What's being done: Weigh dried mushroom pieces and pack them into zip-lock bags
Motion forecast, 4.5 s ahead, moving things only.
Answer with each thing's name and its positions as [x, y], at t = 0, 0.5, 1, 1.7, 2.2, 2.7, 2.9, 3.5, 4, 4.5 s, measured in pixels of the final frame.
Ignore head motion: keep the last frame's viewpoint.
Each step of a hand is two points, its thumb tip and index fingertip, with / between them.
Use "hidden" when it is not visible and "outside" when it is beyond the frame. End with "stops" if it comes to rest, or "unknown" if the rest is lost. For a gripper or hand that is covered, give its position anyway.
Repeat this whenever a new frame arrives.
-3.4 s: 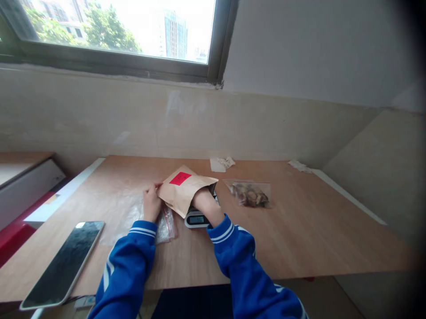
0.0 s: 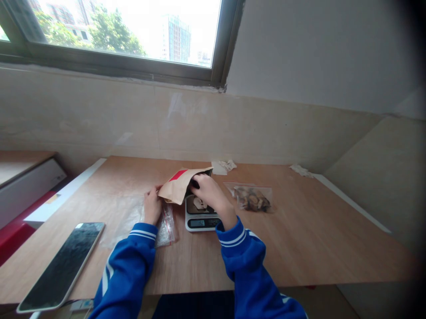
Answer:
brown paper pouch with red label: [180, 184] [164, 164] [169, 162] stops
clear zip-lock bag: [163, 226] [163, 226] [158, 218] [170, 207] [176, 197] [179, 195] [178, 198] [176, 202] stops
curled brown mushroom piece: hidden [231, 195] [238, 222] stops
small dark mushroom piece: [213, 205] [213, 205] [213, 205] [213, 205] hidden hidden hidden [211, 206] [186, 184] hidden
left hand: [160, 196]/[163, 187] [161, 189]/[156, 187] [149, 204]/[152, 199] [173, 219]/[172, 207] [191, 218]/[188, 197] [177, 207]/[178, 196] [161, 203]/[161, 196] stops
right hand: [191, 185]/[185, 179] [234, 197]/[231, 189] [241, 224]/[242, 217] [187, 231]/[183, 219] [192, 206]/[185, 197] [195, 199]/[194, 201] [203, 195]/[201, 197] [216, 202]/[217, 200] [195, 186]/[195, 186] [199, 207]/[196, 200]

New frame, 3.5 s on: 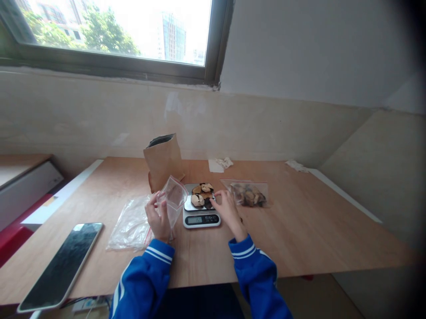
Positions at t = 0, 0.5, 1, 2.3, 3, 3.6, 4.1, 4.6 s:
small pale mushroom piece: [206, 187] [206, 187] [206, 187] hidden [197, 191] [173, 185] hidden hidden
small dark mushroom piece: [208, 203] [182, 182] hidden hidden hidden hidden hidden hidden
round pale mushroom piece: [197, 200] [197, 200] [196, 201] [169, 211] hidden hidden hidden hidden
flat brown mushroom piece: [197, 190] [197, 190] [197, 190] [185, 188] hidden hidden hidden hidden
right hand: [212, 199]/[214, 197] [190, 184]/[190, 184] [196, 205]/[192, 198] [191, 188]/[185, 183] [195, 192]/[193, 189] [177, 187]/[171, 183] [182, 184]/[175, 181] [175, 214]/[179, 196]

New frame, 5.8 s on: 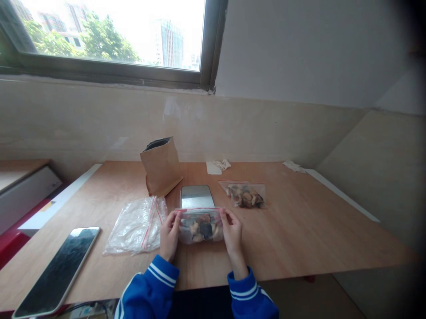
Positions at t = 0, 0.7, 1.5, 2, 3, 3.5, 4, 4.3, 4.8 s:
right hand: [222, 211]/[217, 212] [225, 216]/[219, 214] [221, 216]/[219, 215] [221, 216]/[220, 215] [217, 217]/[212, 216] [218, 217]/[213, 217] [217, 217]/[213, 215] [214, 218]/[212, 215] [213, 219]/[211, 218]

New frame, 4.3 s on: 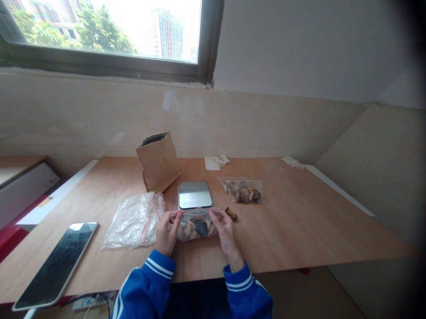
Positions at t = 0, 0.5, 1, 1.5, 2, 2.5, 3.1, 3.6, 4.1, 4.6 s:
clear zip-lock bag: [196, 224] [197, 225] [197, 226] [196, 228] [196, 228] [197, 230] [197, 229] [197, 228] [197, 228] [215, 224]
left hand: [180, 216]/[182, 213] [183, 216]/[183, 213] [183, 217]/[183, 216] [186, 218]/[186, 217] [187, 219]/[188, 216] [192, 222]/[192, 224] [194, 222]/[195, 221] [196, 221]/[196, 221] [197, 220]/[195, 223] [188, 200]/[208, 208]
right hand: [211, 214]/[209, 211] [210, 214]/[208, 213] [210, 215]/[209, 214] [205, 218]/[204, 217] [206, 219]/[203, 218] [203, 221]/[202, 222] [201, 221]/[199, 220] [200, 219]/[198, 221] [204, 217]/[200, 220] [243, 199]/[225, 208]

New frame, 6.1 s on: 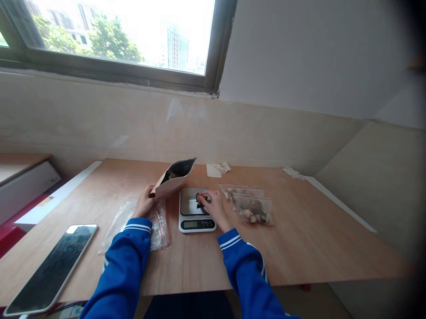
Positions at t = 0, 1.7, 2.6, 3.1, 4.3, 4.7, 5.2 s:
brown paper pouch with red label: [175, 177] [175, 191] [164, 168] stops
right hand: [202, 195]/[200, 194] [180, 198]/[170, 191] [200, 209]/[188, 199] [200, 205]/[191, 193] [212, 205]/[208, 201] [209, 199]/[211, 197] [200, 211]/[196, 200]

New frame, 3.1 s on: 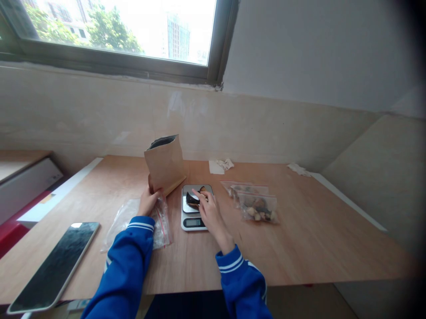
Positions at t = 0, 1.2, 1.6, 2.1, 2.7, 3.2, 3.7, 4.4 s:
small brown mushroom piece: hidden hidden hidden hidden [221, 197] [200, 209] [198, 202] [199, 202]
left hand: [161, 190]/[159, 185] [161, 190]/[159, 183] [161, 190]/[159, 185] [161, 190]/[159, 184] [161, 190]/[159, 184] [161, 190]/[159, 184] [162, 190]/[155, 180] [159, 185]/[147, 175]
right hand: [202, 203]/[193, 190] [216, 203]/[211, 199] [212, 197]/[214, 195] [203, 209]/[198, 197] [223, 201]/[221, 192] [203, 212]/[196, 211] [211, 211]/[201, 203] [224, 217]/[216, 214]

